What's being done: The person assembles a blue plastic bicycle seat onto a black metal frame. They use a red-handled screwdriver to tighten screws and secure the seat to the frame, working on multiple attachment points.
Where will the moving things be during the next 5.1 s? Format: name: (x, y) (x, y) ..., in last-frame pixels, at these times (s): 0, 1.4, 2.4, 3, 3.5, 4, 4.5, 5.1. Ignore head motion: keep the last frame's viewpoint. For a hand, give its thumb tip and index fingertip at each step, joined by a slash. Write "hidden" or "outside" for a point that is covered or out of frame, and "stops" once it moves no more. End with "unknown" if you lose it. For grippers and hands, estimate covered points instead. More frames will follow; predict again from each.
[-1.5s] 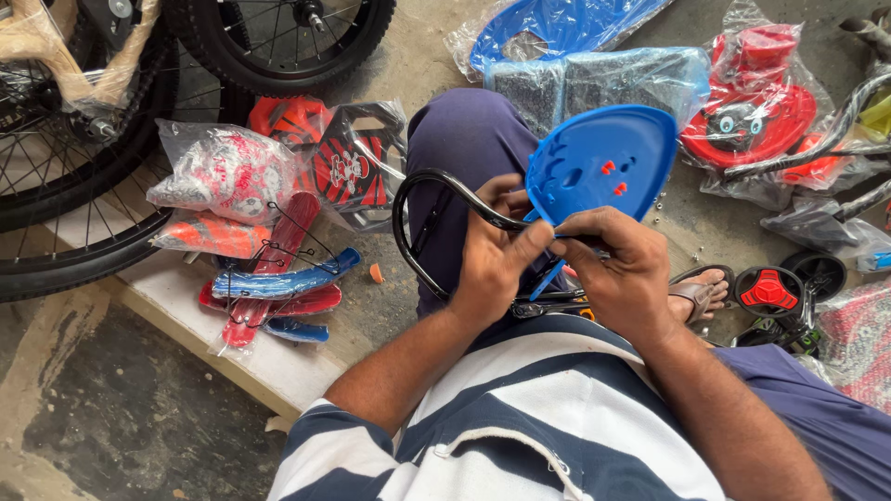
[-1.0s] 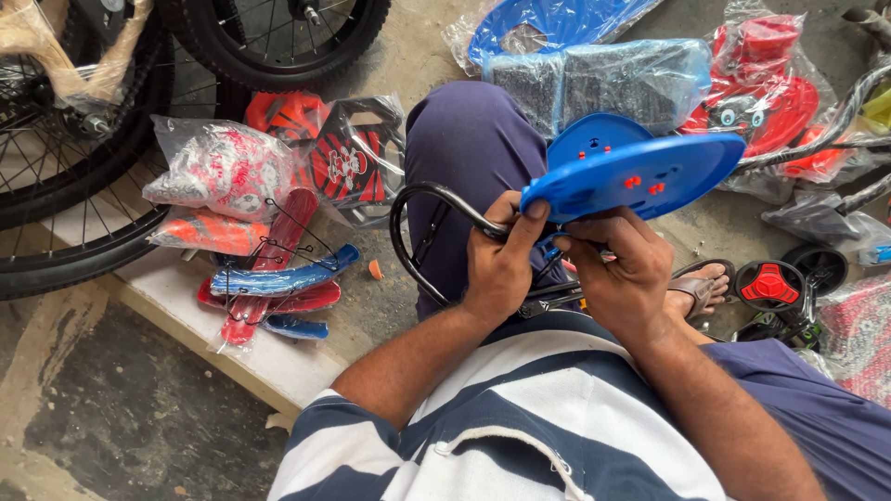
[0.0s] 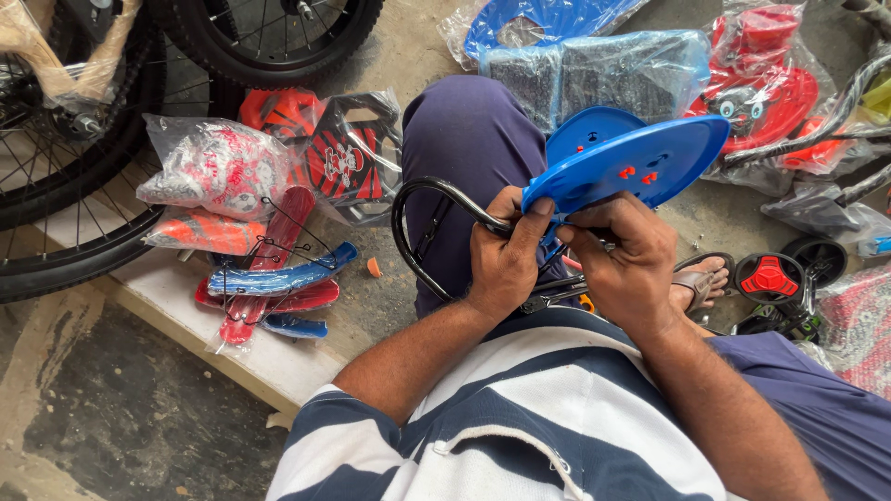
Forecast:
blue plastic seat panel: (626, 167) (632, 165) (581, 110) (620, 58) (668, 38) (659, 59) (671, 71) (683, 90)
black metal carrier frame: (490, 250) (507, 249) (526, 198) (532, 165) (556, 147) (552, 166) (555, 181) (553, 188)
red-handled screwdriver: hidden hidden (652, 293) (605, 284) (585, 280) (597, 286) (695, 290) (744, 253)
left hand: (543, 204)/(550, 217) (572, 228)/(560, 220) (543, 172)/(525, 152) (565, 138)/(545, 124) (601, 119)/(583, 120) (597, 135)/(580, 128) (603, 144)/(586, 145) (610, 157)/(593, 151)
right hand: (564, 226)/(577, 225) (578, 217)/(582, 210) (768, 200)/(782, 212) (569, 318)/(559, 313) (586, 339)/(566, 309) (587, 307)/(583, 307) (696, 321)/(692, 274) (697, 267)/(701, 232)

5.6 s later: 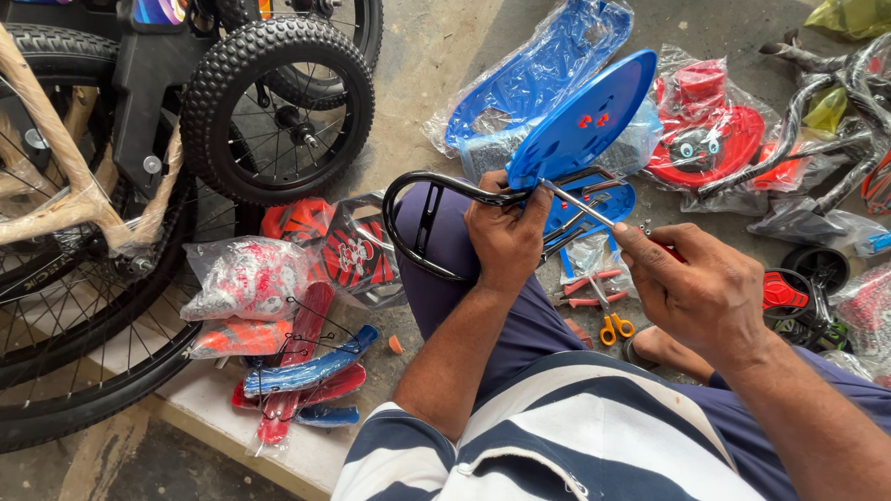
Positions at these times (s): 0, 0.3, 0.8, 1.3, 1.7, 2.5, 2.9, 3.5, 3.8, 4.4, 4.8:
blue plastic seat panel: (585, 121) (586, 122) (591, 124) (605, 137) (608, 146) (605, 140) (604, 138) (607, 145) (607, 145) (448, 251) (440, 232)
black metal carrier frame: (504, 218) (504, 217) (505, 219) (512, 221) (515, 223) (516, 219) (518, 218) (520, 220) (520, 222) (496, 328) (526, 329)
red-handled screwdriver: (620, 230) (614, 229) (622, 239) (634, 242) (653, 242) (627, 248) (633, 242) (636, 249) (636, 247) (510, 263) (494, 288)
left hand: (546, 185)/(532, 186) (546, 183)/(530, 184) (551, 187)/(530, 186) (559, 191)/(541, 187) (560, 196)/(543, 185) (564, 194)/(542, 185) (567, 198)/(544, 187) (570, 203)/(547, 191) (577, 203)/(551, 192) (462, 336)/(454, 331) (490, 330)/(500, 292)
right hand: (634, 257)/(616, 229) (630, 260)/(621, 224) (626, 276)/(629, 238) (637, 261)/(642, 238) (646, 281)/(654, 246) (618, 282)/(619, 253) (634, 284)/(635, 250) (633, 282)/(639, 246) (625, 292)/(634, 248) (524, 273)/(512, 248) (503, 295)/(487, 264)

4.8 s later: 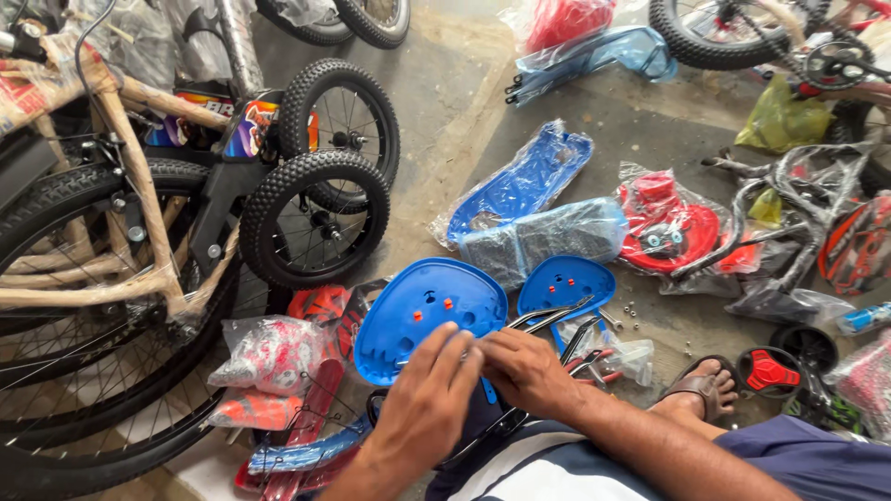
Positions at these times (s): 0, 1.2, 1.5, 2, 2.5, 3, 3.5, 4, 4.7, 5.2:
blue plastic seat panel: (429, 315) (439, 303) (426, 306) (418, 318) (425, 322) (444, 293) (471, 297) (481, 283) stops
black metal carrier frame: (501, 401) (482, 377) (472, 381) (467, 389) (465, 382) (460, 379) (487, 381) (506, 359) (498, 361) (499, 361)
red-handled screwdriver: (466, 356) (433, 340) (439, 347) (443, 369) (466, 336) (481, 307) (494, 304) (567, 342) (535, 340) (539, 345)
left hand: (464, 394)/(471, 359) (406, 332)/(404, 321) (417, 341)/(414, 332) (448, 365)/(445, 359) (445, 416)/(440, 422) (435, 371)/(426, 348) (462, 343)/(431, 323) (463, 317)/(453, 327) (461, 322)/(451, 317) (462, 323)/(453, 318)
right hand: (482, 370)/(467, 342) (477, 376)/(468, 345) (471, 376)/(464, 345) (461, 386)/(449, 354) (475, 359)/(466, 339) (492, 334)/(486, 320) (505, 331)/(497, 319) (585, 376)/(580, 338) (557, 381)/(547, 339) (548, 361)/(547, 333)

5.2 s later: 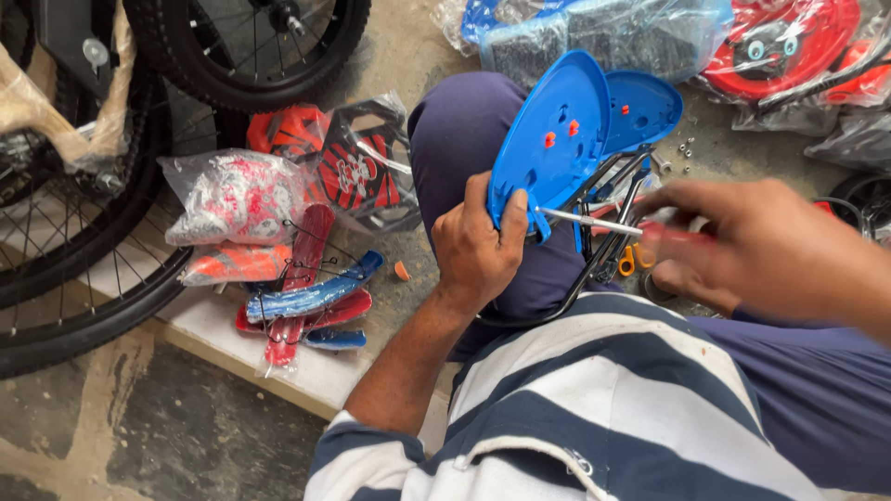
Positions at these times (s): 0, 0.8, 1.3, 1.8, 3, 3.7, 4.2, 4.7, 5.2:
blue plastic seat panel: (551, 138) (563, 141) (567, 149) (569, 153) stops
black metal carrier frame: (571, 248) (580, 250) (579, 258) stops
right hand: (646, 256)/(642, 211) (667, 261)/(660, 239) (660, 268)/(652, 213) (672, 270)/(648, 234) (670, 268)/(650, 242) (660, 273)/(648, 234) (672, 267)/(659, 251) (653, 271)/(661, 239) (656, 265)/(650, 239)

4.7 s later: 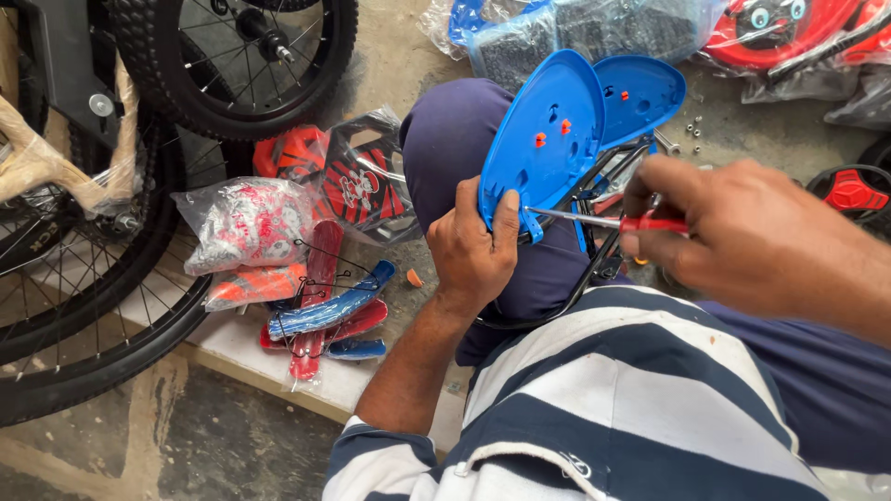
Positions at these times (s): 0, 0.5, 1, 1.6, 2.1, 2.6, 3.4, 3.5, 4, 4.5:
blue plastic seat panel: (544, 138) (543, 139) (537, 130) (418, 137) (429, 127) (439, 140) (437, 156) (438, 156) (456, 169) (446, 180)
black metal carrier frame: (568, 248) (567, 248) (565, 241) (511, 227) (529, 233) (548, 242) (539, 243) (547, 249) (555, 272) (542, 271)
red-handled screwdriver: (618, 223) (619, 224) (617, 212) (596, 113) (554, 186) (571, 193) (615, 149) (614, 146) (595, 181) (567, 204)
left hand: (513, 193)/(497, 187) (512, 194)/(495, 185) (501, 191)/(488, 185) (374, 217)/(317, 198) (469, 234)/(430, 227) (557, 224)/(560, 213) (628, 267)/(609, 241) (613, 284)/(592, 248) (550, 257)/(544, 228) (516, 267)/(521, 256)
right hand: (643, 248)/(650, 213) (642, 243)/(633, 216) (675, 240)/(632, 181) (590, 149)/(611, 120) (582, 191)/(576, 169) (583, 224)/(592, 197) (620, 194)/(617, 180) (620, 192)/(620, 178) (590, 211)/(611, 186) (546, 260)/(568, 246)

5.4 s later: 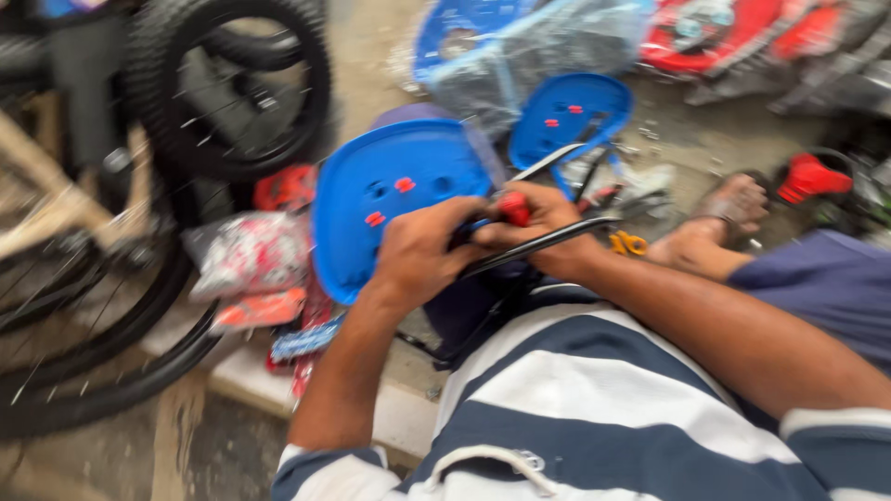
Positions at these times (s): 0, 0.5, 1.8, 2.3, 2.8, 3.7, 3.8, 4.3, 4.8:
blue plastic seat panel: (397, 199) (380, 212) (386, 198) (366, 211) (363, 213) (357, 212) (361, 209) (360, 210) (367, 214)
black metal carrier frame: (487, 264) (507, 248) (495, 226) (460, 259) (445, 265) (437, 282) stops
red-handled screwdriver: (501, 188) (647, 99) hidden hidden hidden hidden hidden hidden hidden
left hand: (483, 248)/(487, 210) (464, 228)/(454, 217) (457, 209)/(448, 195) (436, 226)/(424, 204) (433, 226)/(413, 205) (400, 224)/(358, 189) (397, 220)/(357, 185) (397, 223)/(360, 188) (406, 240)/(402, 211)
right hand: (482, 236)/(499, 227) (629, 84)/(625, 95) unknown

